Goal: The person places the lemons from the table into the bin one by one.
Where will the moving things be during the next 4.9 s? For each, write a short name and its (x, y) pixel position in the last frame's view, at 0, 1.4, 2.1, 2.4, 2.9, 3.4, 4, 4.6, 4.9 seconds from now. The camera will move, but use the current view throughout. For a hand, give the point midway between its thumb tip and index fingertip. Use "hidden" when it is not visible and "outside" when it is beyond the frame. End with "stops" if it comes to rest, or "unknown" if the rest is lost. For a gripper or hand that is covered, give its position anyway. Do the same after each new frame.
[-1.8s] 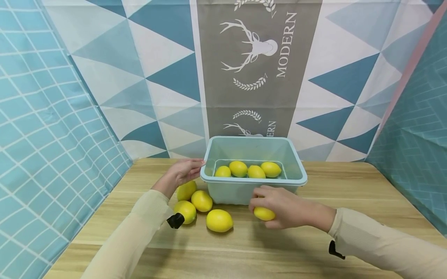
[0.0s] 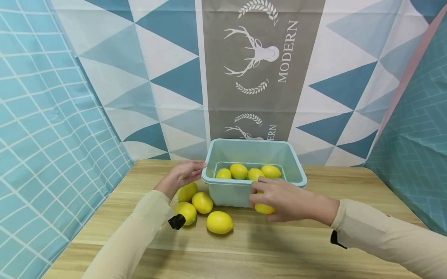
yellow lemon: (265, 206) (273, 174) (274, 161) (273, 156) (267, 153) (262, 148) (255, 144) (252, 145) (253, 147)
right hand: (258, 214) (265, 180) (267, 168) (266, 164) (261, 160) (256, 156) (248, 150) (245, 152) (247, 154)

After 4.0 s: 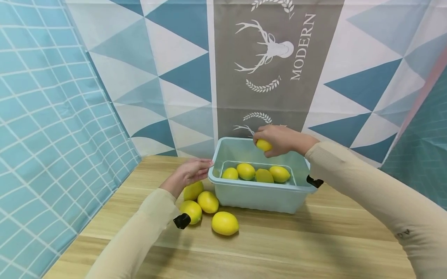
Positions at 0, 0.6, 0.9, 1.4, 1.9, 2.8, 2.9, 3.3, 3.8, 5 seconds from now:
yellow lemon: (265, 144) (261, 145) (263, 147) (262, 157) hidden hidden hidden hidden hidden hidden
right hand: (257, 150) (254, 152) (256, 154) (256, 162) (261, 156) (291, 151) (294, 150) (301, 155) (304, 166) (306, 169)

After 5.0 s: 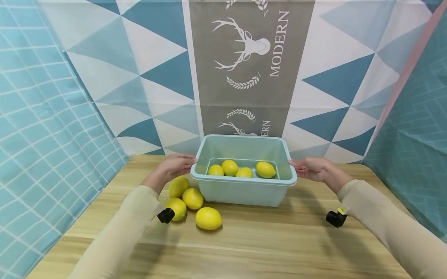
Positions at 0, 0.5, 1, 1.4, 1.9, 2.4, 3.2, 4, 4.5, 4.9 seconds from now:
left hand: (192, 160) (192, 163) (197, 175) (204, 187) (218, 215) (217, 222) stops

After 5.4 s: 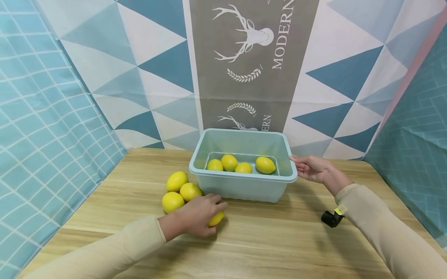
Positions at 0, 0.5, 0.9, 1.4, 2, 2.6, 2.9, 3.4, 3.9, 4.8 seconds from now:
yellow lemon: (214, 216) (215, 216) (213, 214) (214, 206) (217, 191) (223, 178) (224, 166) (226, 151) (235, 139) (241, 137)
left hand: (216, 219) (217, 219) (215, 218) (214, 210) (218, 196) (222, 182) (224, 170) (225, 156) (234, 146) (241, 143)

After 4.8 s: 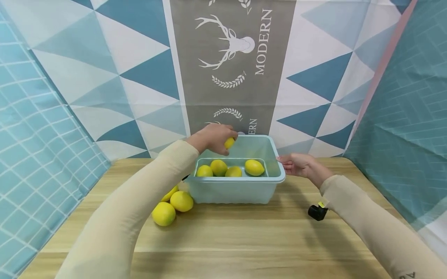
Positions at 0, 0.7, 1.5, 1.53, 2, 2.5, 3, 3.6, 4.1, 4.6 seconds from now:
yellow lemon: (228, 142) (234, 147) (249, 160) (249, 159) (253, 163) (252, 167) (254, 177) stops
left hand: (229, 147) (232, 151) (246, 164) (246, 165) (249, 169) (249, 168) (251, 163) (246, 164) (230, 174) (202, 190)

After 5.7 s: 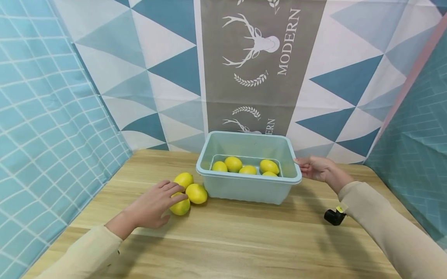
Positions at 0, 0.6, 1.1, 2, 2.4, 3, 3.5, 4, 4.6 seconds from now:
yellow lemon: (180, 205) (181, 204) (191, 216) (198, 227) (197, 223) (197, 217) (199, 213) (200, 210) (201, 205)
left hand: (173, 207) (178, 207) (191, 221) (199, 234) (198, 228) (199, 220) (201, 217) (203, 212) (204, 207)

